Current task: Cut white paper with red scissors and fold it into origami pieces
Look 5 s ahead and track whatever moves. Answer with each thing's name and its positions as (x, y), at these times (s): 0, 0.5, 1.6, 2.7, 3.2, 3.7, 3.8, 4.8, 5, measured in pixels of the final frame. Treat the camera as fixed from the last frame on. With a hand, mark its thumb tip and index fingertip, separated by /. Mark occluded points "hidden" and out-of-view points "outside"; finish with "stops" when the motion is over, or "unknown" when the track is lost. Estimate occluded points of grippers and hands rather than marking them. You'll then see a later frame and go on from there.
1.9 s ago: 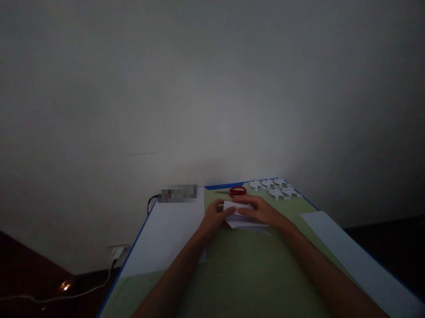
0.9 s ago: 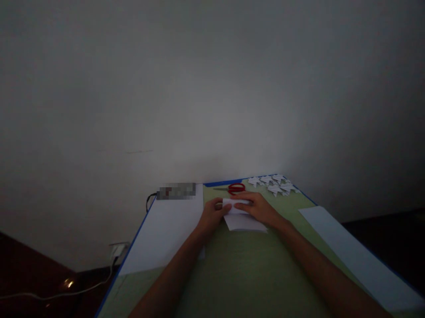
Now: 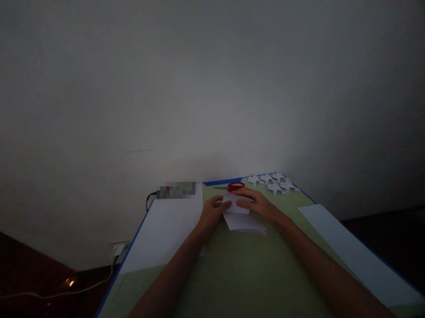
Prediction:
folded white paper: (239, 215) (240, 203) (239, 208) (239, 203) (239, 199) (235, 193) (235, 193) (237, 199) (234, 196)
left hand: (233, 200)/(229, 200) (229, 200)/(232, 200) (229, 195)/(234, 187) (232, 196)/(237, 193) (228, 195)/(234, 191) (228, 193)/(234, 190) (229, 194)/(234, 191) (228, 192)/(226, 189) (224, 187)/(220, 186)
right hand: (237, 201)/(231, 194) (240, 197)/(238, 198) (235, 198)/(230, 184) (237, 194)/(234, 184) (239, 193)/(238, 185) (238, 195)/(239, 188) (237, 196)/(239, 189) (234, 198)/(231, 186) (236, 198)/(232, 182)

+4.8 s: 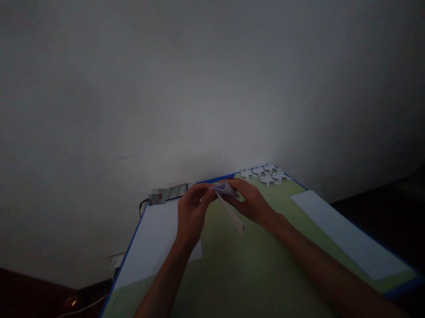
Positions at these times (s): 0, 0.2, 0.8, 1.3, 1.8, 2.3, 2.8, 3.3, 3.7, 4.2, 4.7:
folded white paper: (225, 198) (222, 195) (213, 198) (210, 202) (215, 193) (228, 198) (228, 202) (226, 200) (226, 202) (230, 203) (233, 206)
left hand: (215, 192)/(213, 189) (210, 188)/(207, 186) (206, 190)/(199, 184) (208, 192)/(203, 183) (211, 191)/(207, 183) (214, 192)/(216, 188) (216, 193)/(217, 187) (217, 195)/(219, 192) stops
right hand: (223, 197)/(219, 185) (225, 197)/(219, 181) (224, 204)/(214, 180) (222, 199)/(214, 183) (224, 198)/(214, 185) (229, 193)/(224, 182) (227, 194)/(222, 189) (226, 195)/(226, 196) (225, 191)/(226, 190) stops

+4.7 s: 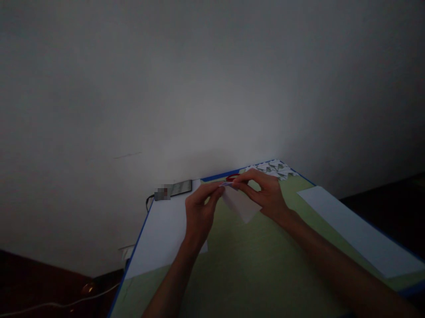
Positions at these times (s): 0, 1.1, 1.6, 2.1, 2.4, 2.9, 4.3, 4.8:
folded white paper: (239, 201) (242, 206) (241, 207) (240, 206) (240, 206) (240, 213) (240, 206) (243, 212)
left hand: (223, 190)/(225, 185) (227, 193)/(231, 192) (226, 193)/(228, 193) (225, 194)/(225, 197) (226, 194)/(225, 198) (227, 195)/(227, 198) (224, 192)/(223, 194) (228, 194)/(227, 196)
right hand: (234, 184)/(234, 185) (232, 191)/(223, 187) (231, 192)/(224, 188) (232, 193)/(235, 193) (232, 192)/(236, 192) (232, 193)/(227, 188) (234, 188)/(237, 190) (232, 193)/(230, 192)

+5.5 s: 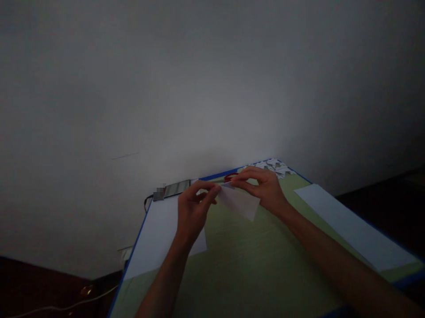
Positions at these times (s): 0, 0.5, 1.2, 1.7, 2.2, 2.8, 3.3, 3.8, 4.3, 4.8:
folded white paper: (239, 200) (240, 189) (236, 201) (238, 208) (231, 201) (225, 204) (225, 199) (226, 201) (223, 202) (222, 200)
left hand: (220, 189)/(218, 190) (214, 184)/(212, 185) (218, 188)/(213, 186) (226, 194)/(225, 183) (216, 188)/(213, 179) (213, 188)/(209, 178) (219, 191)/(215, 184) (221, 191)/(218, 181) (221, 190)/(219, 183) (215, 187)/(217, 185)
right hand: (231, 183)/(232, 183) (229, 189)/(225, 188) (231, 187)/(227, 169) (227, 193)/(219, 180) (232, 181)/(222, 180) (227, 186)/(222, 184) (227, 185)/(226, 182) (229, 185)/(227, 183) (229, 184)/(226, 183) (229, 182)/(226, 181)

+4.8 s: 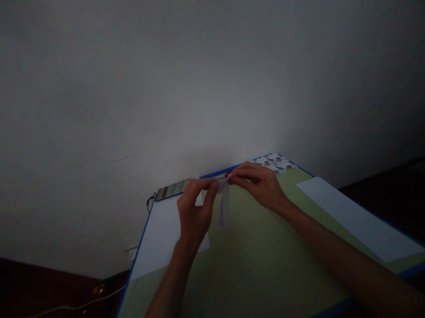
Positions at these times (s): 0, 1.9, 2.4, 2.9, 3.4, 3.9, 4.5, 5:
folded white paper: (223, 198) (210, 209) (217, 199) (230, 194) (227, 191) (219, 188) (225, 178) (233, 184)
right hand: (230, 179)/(227, 178) (224, 184)/(225, 185) (219, 202)/(212, 179) (229, 182)/(218, 176) (243, 168)/(217, 178) (228, 182)/(225, 175) (230, 180)/(229, 175) (226, 188)/(225, 180)

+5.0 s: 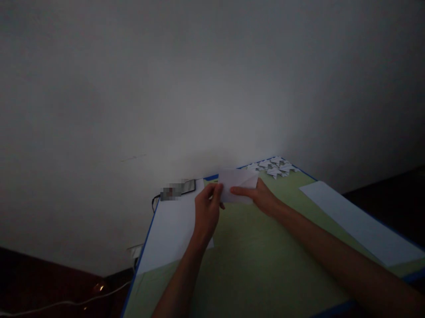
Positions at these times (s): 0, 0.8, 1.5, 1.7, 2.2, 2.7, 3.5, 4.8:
folded white paper: (238, 185) (226, 184) (224, 180) (224, 180) (227, 193) (229, 190) stops
left hand: (223, 184)/(226, 194) (216, 183)/(213, 192) (212, 179)/(212, 184) (210, 181)/(211, 186) (227, 193)/(228, 195) (226, 192)/(223, 191) (229, 193)/(233, 196) (230, 192)/(232, 195)
right hand: (232, 189)/(230, 181) (233, 186)/(239, 187) (238, 178)/(239, 180) (238, 180)/(239, 184) (231, 196)/(230, 192) (236, 192)/(232, 189) (234, 195)/(230, 194) (236, 192)/(234, 191)

